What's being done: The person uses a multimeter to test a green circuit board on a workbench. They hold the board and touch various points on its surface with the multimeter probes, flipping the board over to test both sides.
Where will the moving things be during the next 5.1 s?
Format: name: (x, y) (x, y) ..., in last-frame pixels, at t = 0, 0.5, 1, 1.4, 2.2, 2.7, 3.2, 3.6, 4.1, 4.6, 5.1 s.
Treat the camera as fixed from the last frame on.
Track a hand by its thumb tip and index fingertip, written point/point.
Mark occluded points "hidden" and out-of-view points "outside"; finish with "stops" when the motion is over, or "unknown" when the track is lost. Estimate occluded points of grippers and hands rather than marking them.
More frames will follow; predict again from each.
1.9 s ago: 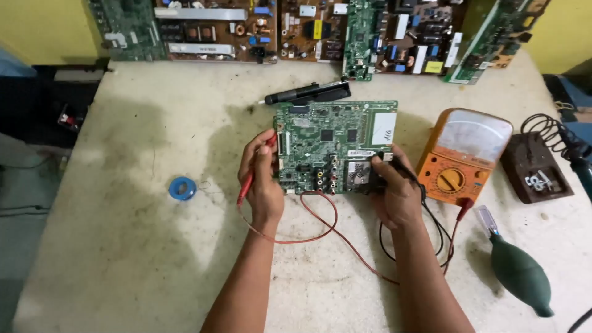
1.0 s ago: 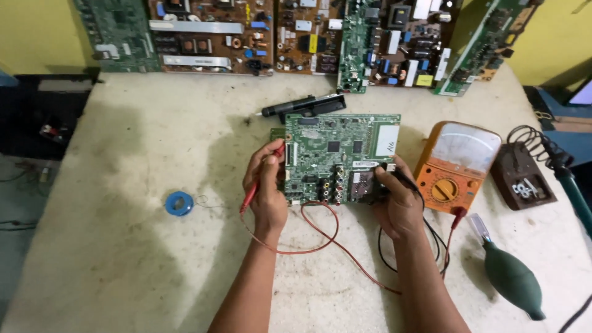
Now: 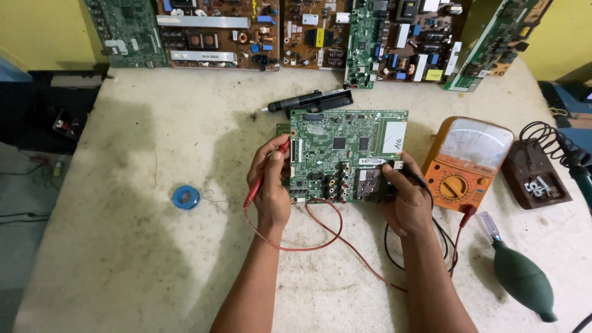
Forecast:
large green circuit board with white label: (347, 155) (348, 161) (432, 247) outside (410, 252) (331, 247) (329, 249) (325, 263) (331, 254) (341, 242) (343, 245)
red multimeter probe: (261, 179) (255, 184) outside outside (186, 264) (213, 325) outside (233, 272) (265, 232) (255, 251) (220, 326)
black multimeter probe: (413, 176) (415, 181) hidden hidden (509, 288) (408, 262) (413, 269) (404, 331) (407, 280) (409, 279) (437, 304)
left hand: (278, 152)/(284, 133) (278, 157)/(282, 139) (287, 308)/(322, 265) (379, 327)/(384, 297) (251, 239)/(272, 221) outside (267, 332)/(276, 314) (265, 268)/(260, 246) (287, 241)/(281, 223) (278, 247)/(281, 232) (241, 317)/(247, 292)
right hand: (384, 169)/(395, 150) (391, 171)/(393, 159) (429, 247)/(397, 211) (433, 300)/(395, 276) (475, 275)/(473, 253) (385, 256)/(385, 239) (387, 257)/(394, 235) (372, 316)/(378, 299) (372, 283)/(389, 274) (377, 274)/(392, 272) (423, 295)/(415, 270)

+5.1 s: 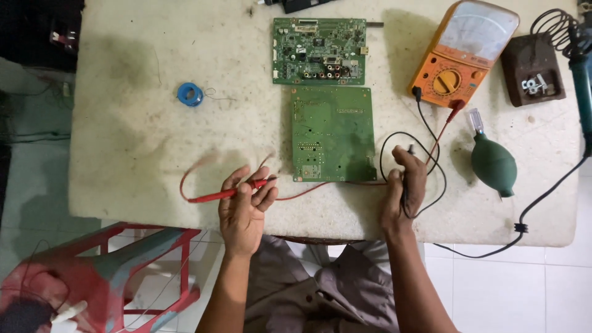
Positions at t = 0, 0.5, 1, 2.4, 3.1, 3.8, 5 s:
red multimeter probe: (229, 192) (262, 165) (260, 168) (263, 169) (262, 170) (292, 67) (404, 123)
black multimeter probe: (407, 176) (345, 178) (345, 180) (375, 149) (371, 142) (408, 117) (407, 148)
left hand: (246, 186)/(250, 170) (284, 159)/(284, 142) (286, 158)/(284, 148) (288, 159)/(288, 150) (289, 160)/(288, 151) (306, 80)/(308, 69) (378, 136)/(389, 119)
right hand: (396, 170)/(393, 150) (331, 176)/(336, 171) (331, 174)/(333, 171) (366, 142)/(364, 125) (364, 135)/(359, 122) (401, 118)/(405, 112) (385, 138)/(383, 123)

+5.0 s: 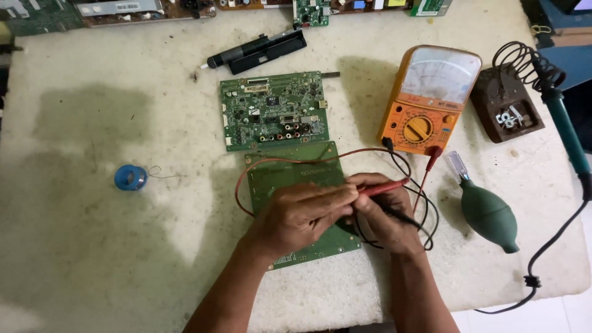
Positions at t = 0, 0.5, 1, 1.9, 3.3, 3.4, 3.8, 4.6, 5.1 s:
large green circuit board with white label: (301, 203) (302, 207) (306, 184) stops
red multimeter probe: (379, 189) (427, 188) (403, 184) (393, 195) (410, 190) (400, 186) (411, 183) (419, 194) (463, 235)
black multimeter probe: (388, 211) (428, 212) (411, 204) (396, 217) (395, 210) (385, 190) (393, 192) (403, 205) (454, 248)
left hand: (350, 212)/(359, 194) (277, 167)/(252, 161) (254, 140)/(253, 128) (254, 142)/(253, 131) (255, 146)/(252, 134) stops
right hand: (361, 202)/(356, 183) (415, 173)/(427, 178) (382, 173)/(387, 167) (358, 176)/(363, 168) (363, 165)/(397, 149) (345, 163)/(387, 145) (375, 154)/(395, 142) (386, 164)/(399, 155) (474, 205)/(474, 179)

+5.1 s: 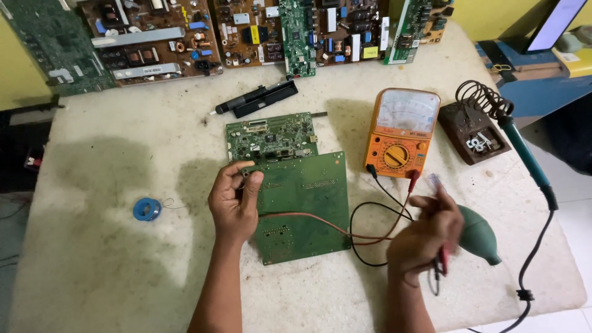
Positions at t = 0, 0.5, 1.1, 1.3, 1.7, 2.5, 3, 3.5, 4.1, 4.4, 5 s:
large green circuit board with white label: (300, 208) (300, 206) (297, 187) (298, 181) (296, 189) (300, 193) stops
red multimeter probe: (441, 245) (395, 222) (393, 205) (399, 208) (378, 157) (374, 189) (335, 190) (347, 184) (330, 190) (331, 191) (326, 190)
black multimeter probe: (435, 257) (399, 241) (393, 224) (398, 228) (388, 176) (384, 203) (345, 204) (356, 200) (340, 202) stops
left hand: (257, 176)/(253, 166) (256, 175)/(252, 167) (224, 185)/(224, 182) (231, 185)/(233, 185) (280, 181)/(237, 156) (272, 182)/(251, 150) (269, 189)/(253, 152) (269, 182)/(283, 173) (256, 177)/(255, 158) stops
right hand: (446, 216)/(444, 194) (383, 207)/(381, 196) (376, 210)/(373, 184) (375, 181)/(391, 172) (348, 151)/(358, 134) (347, 183)/(355, 174) (313, 187)/(310, 177) (326, 181)/(322, 174) (309, 185)/(307, 176) (308, 184)/(307, 177) (305, 184)/(302, 177)

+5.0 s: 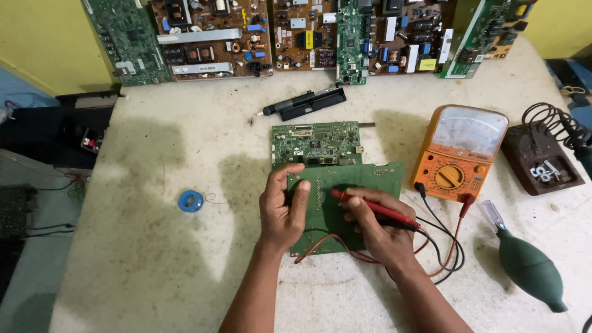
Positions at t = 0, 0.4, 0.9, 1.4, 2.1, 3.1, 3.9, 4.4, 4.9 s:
right hand: (351, 199)/(348, 191) (353, 197)/(350, 189) (356, 197)/(353, 190) (357, 197)/(353, 192) (352, 200)/(350, 196) (353, 205)/(354, 199) (352, 208)/(350, 204) (356, 206)/(354, 204) (357, 204)/(355, 201)

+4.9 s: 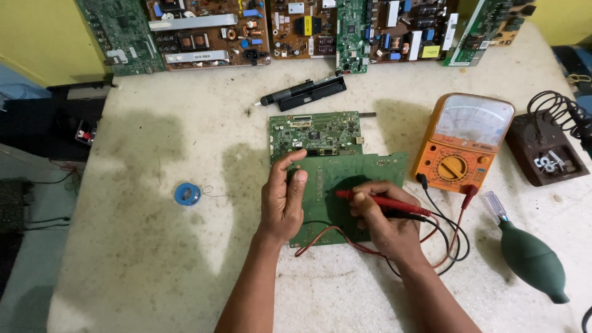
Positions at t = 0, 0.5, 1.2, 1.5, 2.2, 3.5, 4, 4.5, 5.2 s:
large green circuit board with white label: (347, 199) (347, 199) (347, 199) (327, 199) (332, 273) (335, 261) (336, 256) (334, 264) (334, 264)
red multimeter probe: (381, 202) (389, 200) (541, 213) (569, 284) outside (422, 301) (422, 301) outside outside
black multimeter probe: (390, 213) (398, 214) (522, 235) (553, 308) outside outside outside outside hidden
left hand: (299, 175)/(305, 154) (305, 179)/(304, 153) (331, 197)/(299, 151) (281, 183)/(263, 149) (328, 314)/(338, 320) (321, 295)/(313, 263) (322, 296)/(319, 275) outside (295, 331)/(296, 324)
right hand: (358, 195)/(355, 193) (368, 189)/(364, 186) (543, 196)/(535, 190) outside outside (382, 300)/(399, 280) (378, 301)/(400, 278) outside/(399, 330) outside

